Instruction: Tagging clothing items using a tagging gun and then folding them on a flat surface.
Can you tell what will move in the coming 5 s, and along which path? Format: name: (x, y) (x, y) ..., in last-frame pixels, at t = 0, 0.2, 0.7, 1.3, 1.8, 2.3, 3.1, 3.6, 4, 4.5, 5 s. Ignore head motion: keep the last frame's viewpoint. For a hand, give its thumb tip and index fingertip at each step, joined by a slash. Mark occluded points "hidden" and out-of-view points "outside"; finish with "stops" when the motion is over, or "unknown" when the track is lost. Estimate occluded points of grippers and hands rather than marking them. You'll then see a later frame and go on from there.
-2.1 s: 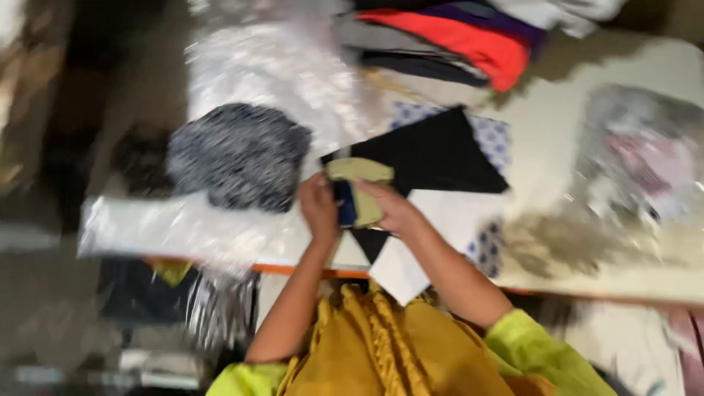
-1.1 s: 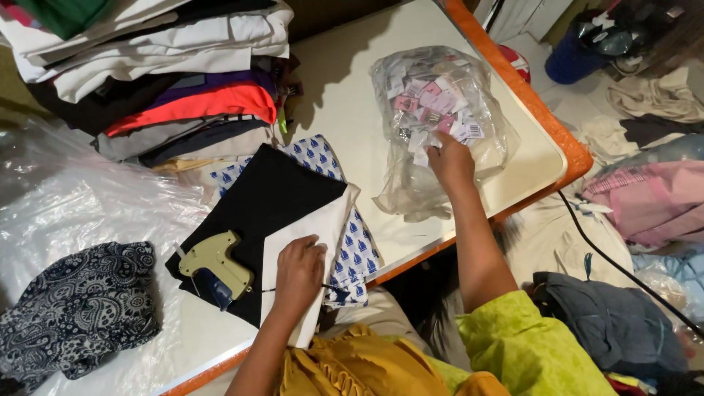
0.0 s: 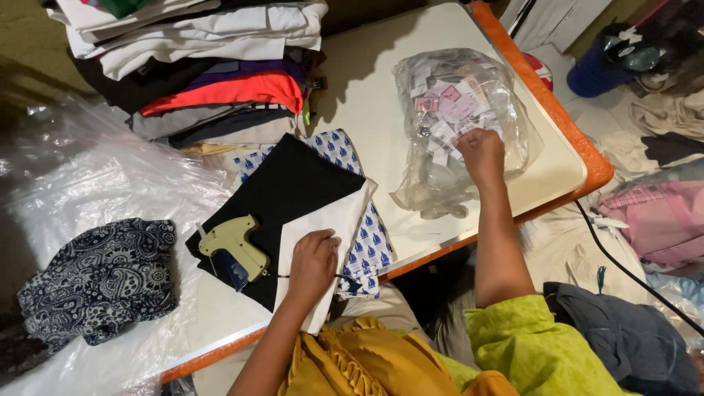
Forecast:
pale green tagging gun: (234, 246) (234, 246) (234, 246) (234, 246) (234, 246) (231, 252) (241, 241) (240, 242) (237, 245) (229, 253) (221, 258)
pink and black hang tag: hidden hidden (437, 158) (447, 165) (311, 253) (208, 302) (202, 264) (202, 257) stops
left hand: (333, 250)/(336, 241) (334, 252)/(336, 244) (328, 257)/(332, 245) (319, 261)/(322, 250) (314, 271)/(307, 256) (214, 297)/(212, 291) (203, 261)/(200, 257) (207, 251)/(203, 249) stops
right hand: (455, 141)/(460, 141) (458, 149)/(461, 142) (444, 161)/(446, 146) (458, 161)/(461, 160) (341, 237)/(323, 227) (261, 240)/(262, 230) (253, 254)/(252, 242) (255, 259)/(250, 240) (253, 263)/(250, 247) (247, 270)/(241, 256) (245, 274)/(232, 267)

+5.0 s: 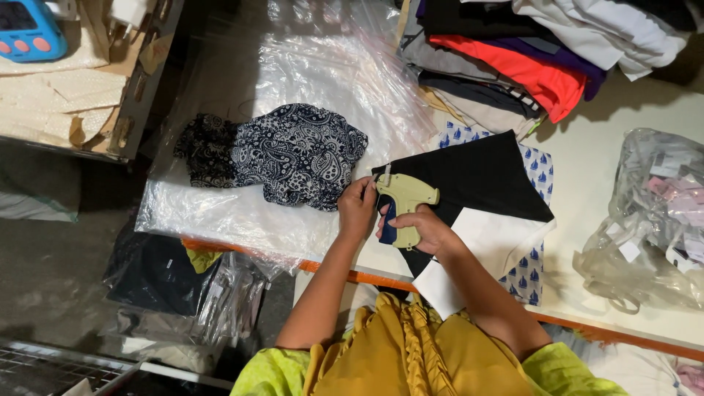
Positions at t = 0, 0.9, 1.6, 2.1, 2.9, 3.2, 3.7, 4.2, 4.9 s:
pale green tagging gun: (405, 202) (449, 209) (427, 220) (430, 232) (565, 173) (582, 176) stops
black and white garment: (468, 205) (472, 202) (470, 202) (465, 202) (450, 214) (445, 209) (463, 224) (470, 223) (481, 230)
pink and black hang tag: (371, 182) (375, 180) (376, 182) (360, 170) (363, 169) (363, 169) (359, 175) (376, 168) (384, 171)
left hand: (371, 183)/(373, 179) (370, 179)/(367, 173) (386, 190)/(373, 170) (368, 181)/(371, 178) (358, 196)/(359, 189) (397, 256)/(378, 236) (398, 251)/(397, 224) (420, 264)/(403, 247) (422, 250)/(409, 253)
right hand: (394, 226)/(384, 211) (446, 217)/(431, 216) (419, 235)/(408, 222) (428, 253)/(414, 239) (540, 186)/(576, 185) (500, 179)/(519, 168) (515, 204)/(511, 189) (518, 196)/(519, 181) (547, 218)/(548, 207)

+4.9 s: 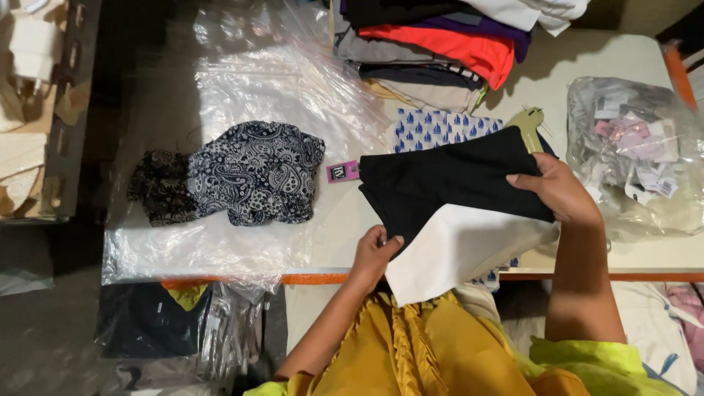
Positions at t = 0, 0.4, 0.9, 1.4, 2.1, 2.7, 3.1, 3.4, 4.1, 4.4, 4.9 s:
black and white garment: (451, 207) (446, 206) (305, 107) (266, 123) (254, 98) stops
white shirt with blue sailboat print: (445, 134) (445, 134) (445, 134) (445, 134) (467, 183) (461, 193) (484, 136) (475, 143) (420, 185) (428, 183) (431, 182)
pink and black hang tag: (343, 172) (344, 164) (249, 133) (165, 106) (162, 94) (162, 94) (162, 94) (162, 94) (162, 94) hidden hidden
left hand: (401, 238)/(390, 244) (403, 238)/(393, 218) (216, 156)/(210, 127) (199, 177)/(185, 176) (406, 223)/(399, 199) (407, 225)/(384, 187) (393, 196)/(384, 180) (388, 211)/(394, 197) (409, 270)/(420, 257) (380, 235)/(387, 225) (376, 233)/(374, 232)
right hand: (511, 180)/(510, 170) (503, 178)/(500, 167) (387, 68)/(396, 33) (359, 165)/(360, 152) (453, 135)/(451, 113) (446, 147)/(441, 128) (495, 90)/(500, 83) (542, 118)/(537, 124) (474, 158)/(467, 139) (481, 161)/(469, 140) (463, 142)/(456, 116)

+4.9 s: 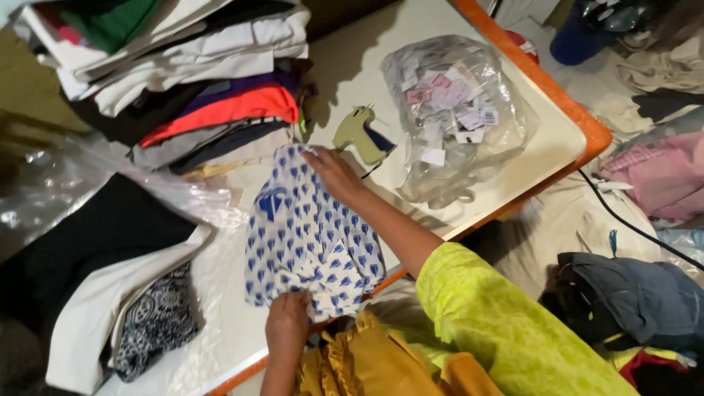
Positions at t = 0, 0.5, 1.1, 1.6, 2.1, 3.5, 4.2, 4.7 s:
clear plastic bag of tags: (453, 112) (453, 112) (453, 112) (449, 117) (450, 121) (441, 140) (448, 135) (449, 137)
left hand: (304, 299)/(301, 299) (316, 301)/(306, 294) (398, 225)/(397, 206) (399, 163)/(393, 123) (397, 165)/(380, 114) (410, 192)/(388, 146) (416, 183)/(384, 139) (414, 179)/(386, 132)
right hand: (326, 167)/(303, 152) (345, 232)/(333, 229) (432, 135)/(435, 107) (449, 130)/(443, 114) (435, 126)/(432, 112) (431, 94)/(425, 73) (436, 154)/(435, 133) (423, 100)/(421, 86)

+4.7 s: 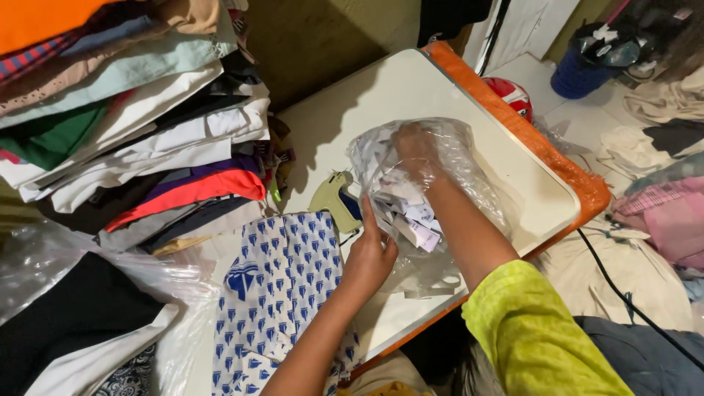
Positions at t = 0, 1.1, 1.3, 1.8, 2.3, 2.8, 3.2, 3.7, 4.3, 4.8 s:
pale green tagging gun: (336, 201) (336, 201) (336, 201) (336, 201) (336, 201) (333, 179) (293, 325) outside (314, 395) (303, 394)
pink and black hang tag: hidden (413, 183) (412, 212) (348, 290) (212, 384) outside outside stops
clear plastic bag of tags: (427, 196) (424, 202) (430, 199) (384, 205) stops
left hand: (392, 244)/(360, 198) (392, 246)/(358, 201) (396, 248)/(371, 204) (341, 286)/(343, 282) (206, 382)/(205, 381) outside outside/(236, 395) (274, 393)/(275, 375) (278, 369)/(276, 368) (278, 363)/(278, 362)
right hand: (402, 154)/(399, 140) (429, 193)/(422, 186) (422, 209)/(421, 216) (356, 291)/(361, 294) (347, 228)/(345, 211) (336, 191)/(352, 165) (323, 320)/(300, 290) (333, 386)/(312, 367) outside/(325, 381) (326, 393)/(313, 378)

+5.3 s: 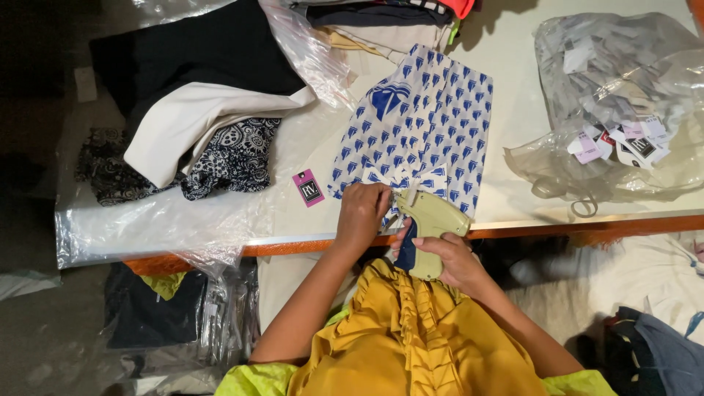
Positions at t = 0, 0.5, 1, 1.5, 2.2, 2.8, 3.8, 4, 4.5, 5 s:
pale green tagging gun: (430, 228) (418, 225) (416, 221) (411, 221) (410, 223) (410, 221) (412, 221) (411, 220) (412, 222) (416, 224)
pink and black hang tag: (308, 188) (308, 188) (308, 188) (308, 188) (311, 183) (344, 182) (365, 191) (371, 195) hidden hidden
left hand: (388, 195)/(386, 193) (379, 197)/(377, 197) (379, 206)/(378, 195) (372, 209)/(374, 192) (321, 195)/(300, 182) (333, 184)/(333, 178) (366, 192)/(362, 190) (373, 194)/(373, 189) (377, 199)/(377, 191) (376, 203)/(378, 194)
right hand: (416, 242)/(405, 228) (414, 234)/(397, 223) (413, 230)/(395, 218) (408, 231)/(393, 217) (404, 232)/(390, 219) (403, 231)/(388, 219) (403, 230)/(390, 217) (403, 230)/(389, 217) (398, 235)/(390, 223) (397, 234)/(397, 229)

